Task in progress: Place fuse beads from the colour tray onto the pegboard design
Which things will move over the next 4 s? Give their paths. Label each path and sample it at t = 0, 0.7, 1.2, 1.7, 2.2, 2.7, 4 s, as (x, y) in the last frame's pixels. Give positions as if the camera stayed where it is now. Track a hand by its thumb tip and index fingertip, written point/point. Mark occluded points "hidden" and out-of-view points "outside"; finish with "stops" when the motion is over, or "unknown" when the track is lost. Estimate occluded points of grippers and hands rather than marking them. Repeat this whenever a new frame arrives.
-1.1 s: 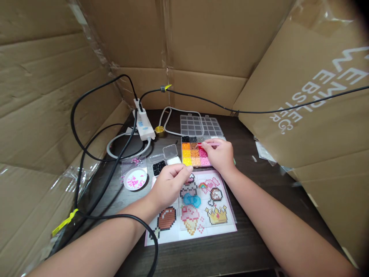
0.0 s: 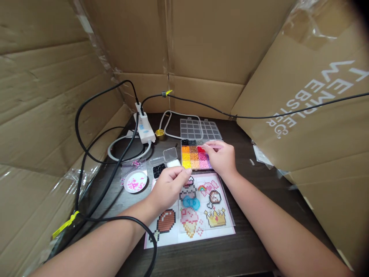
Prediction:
pink tweezers: (212, 147) (253, 209) (246, 206) (245, 206) (246, 206) (254, 171) (207, 151)
left hand: (192, 169)/(182, 186) (194, 169)/(184, 187) (194, 171)/(185, 187) (194, 170)/(185, 188) (194, 171)/(184, 187) (188, 168)/(180, 186) (183, 165)/(174, 183)
right hand: (204, 145)/(203, 146) (242, 206)/(240, 205) (234, 202)/(232, 200) (232, 202)/(230, 199) (234, 202)/(233, 200) (239, 170)/(240, 165) (201, 149)/(198, 149)

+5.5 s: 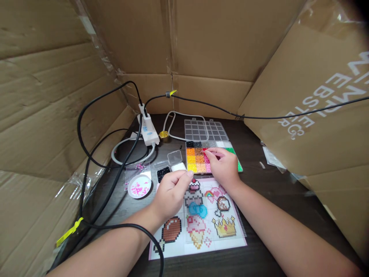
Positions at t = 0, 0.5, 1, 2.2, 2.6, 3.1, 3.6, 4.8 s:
pink tweezers: (213, 154) (225, 153) (268, 211) (256, 213) (254, 213) (257, 217) (257, 219) (258, 221)
right hand: (206, 151)/(204, 152) (214, 149)/(212, 149) (253, 208)/(248, 205) (242, 211)/(237, 209) (243, 211)/(238, 208) (243, 212)/(238, 211) (243, 216)/(238, 214) (242, 215)/(238, 214)

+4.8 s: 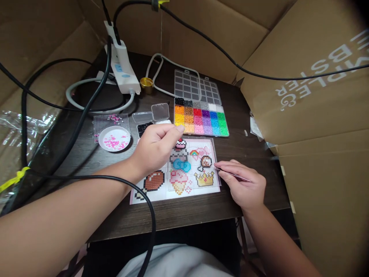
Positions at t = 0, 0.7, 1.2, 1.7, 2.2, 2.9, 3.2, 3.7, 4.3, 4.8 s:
pink tweezers: (234, 174) (234, 173) (234, 173) (234, 173) (238, 171) (228, 146) (230, 144) (229, 146) stops
left hand: (183, 129)/(168, 147) (183, 129)/(169, 148) (184, 130)/(169, 148) (186, 130)/(170, 148) (200, 147)/(194, 158) (193, 138)/(192, 148) (194, 137)/(188, 148) (194, 137)/(192, 145) stops
right hand: (219, 170)/(217, 169) (220, 171)/(219, 168) (220, 170)/(219, 167) (220, 170)/(219, 167) (224, 168)/(224, 164) (211, 148)/(214, 144) (212, 147)/(217, 142) stops

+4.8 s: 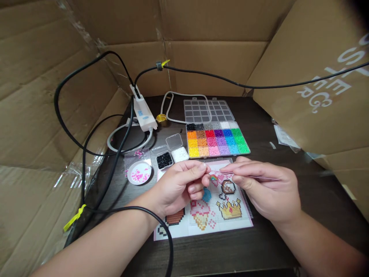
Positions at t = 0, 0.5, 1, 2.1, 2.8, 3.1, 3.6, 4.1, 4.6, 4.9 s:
pink tweezers: (247, 176) (280, 182) (261, 192) (259, 191) (259, 191) (259, 182) (219, 129) (216, 136) stops
left hand: (208, 167)/(208, 177) (203, 161)/(205, 168) (204, 160)/(204, 168) (205, 160)/(203, 169) (205, 160)/(204, 169) (197, 158)/(191, 171) (176, 149)/(164, 171) (180, 154)/(165, 171) stops
right hand: (231, 178)/(233, 176) (264, 183)/(268, 182) (247, 190)/(244, 192) (245, 190)/(243, 193) (246, 190)/(243, 193) (251, 183)/(249, 181) (209, 126)/(206, 126) (208, 135)/(206, 134) stops

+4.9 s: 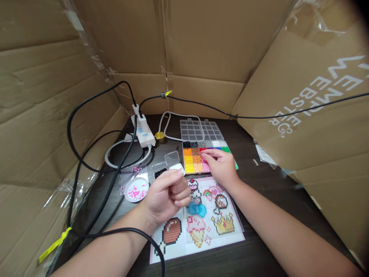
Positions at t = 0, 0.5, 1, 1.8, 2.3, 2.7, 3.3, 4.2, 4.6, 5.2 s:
pink tweezers: (210, 154) (210, 155) (211, 154) (212, 154) (211, 153) (210, 153) (210, 153) (210, 153) (213, 153) (250, 196)
right hand: (202, 153)/(200, 153) (202, 153)/(200, 153) (203, 152)/(202, 153) (204, 152)/(203, 152) (203, 152)/(202, 153) (203, 151)/(202, 152) (202, 152)/(202, 152) (203, 152)/(203, 152) (204, 151)/(204, 151) (243, 197)/(239, 195)

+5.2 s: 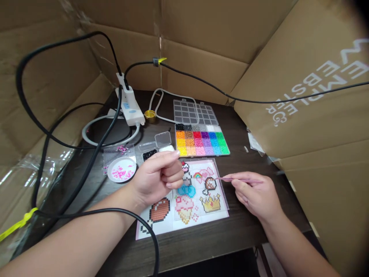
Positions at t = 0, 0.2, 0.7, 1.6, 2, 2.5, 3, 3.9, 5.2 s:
pink tweezers: (238, 179) (239, 184) (235, 186) (237, 185) (244, 174) (241, 179) (237, 185) (237, 185) (224, 130)
right hand: (231, 180)/(227, 178) (228, 184)/(223, 182) (224, 186)/(220, 185) (225, 184)/(221, 183) (242, 175)/(242, 171) (234, 179)/(232, 177) (226, 186)/(222, 185) (226, 185)/(222, 184) (212, 126)/(212, 127)

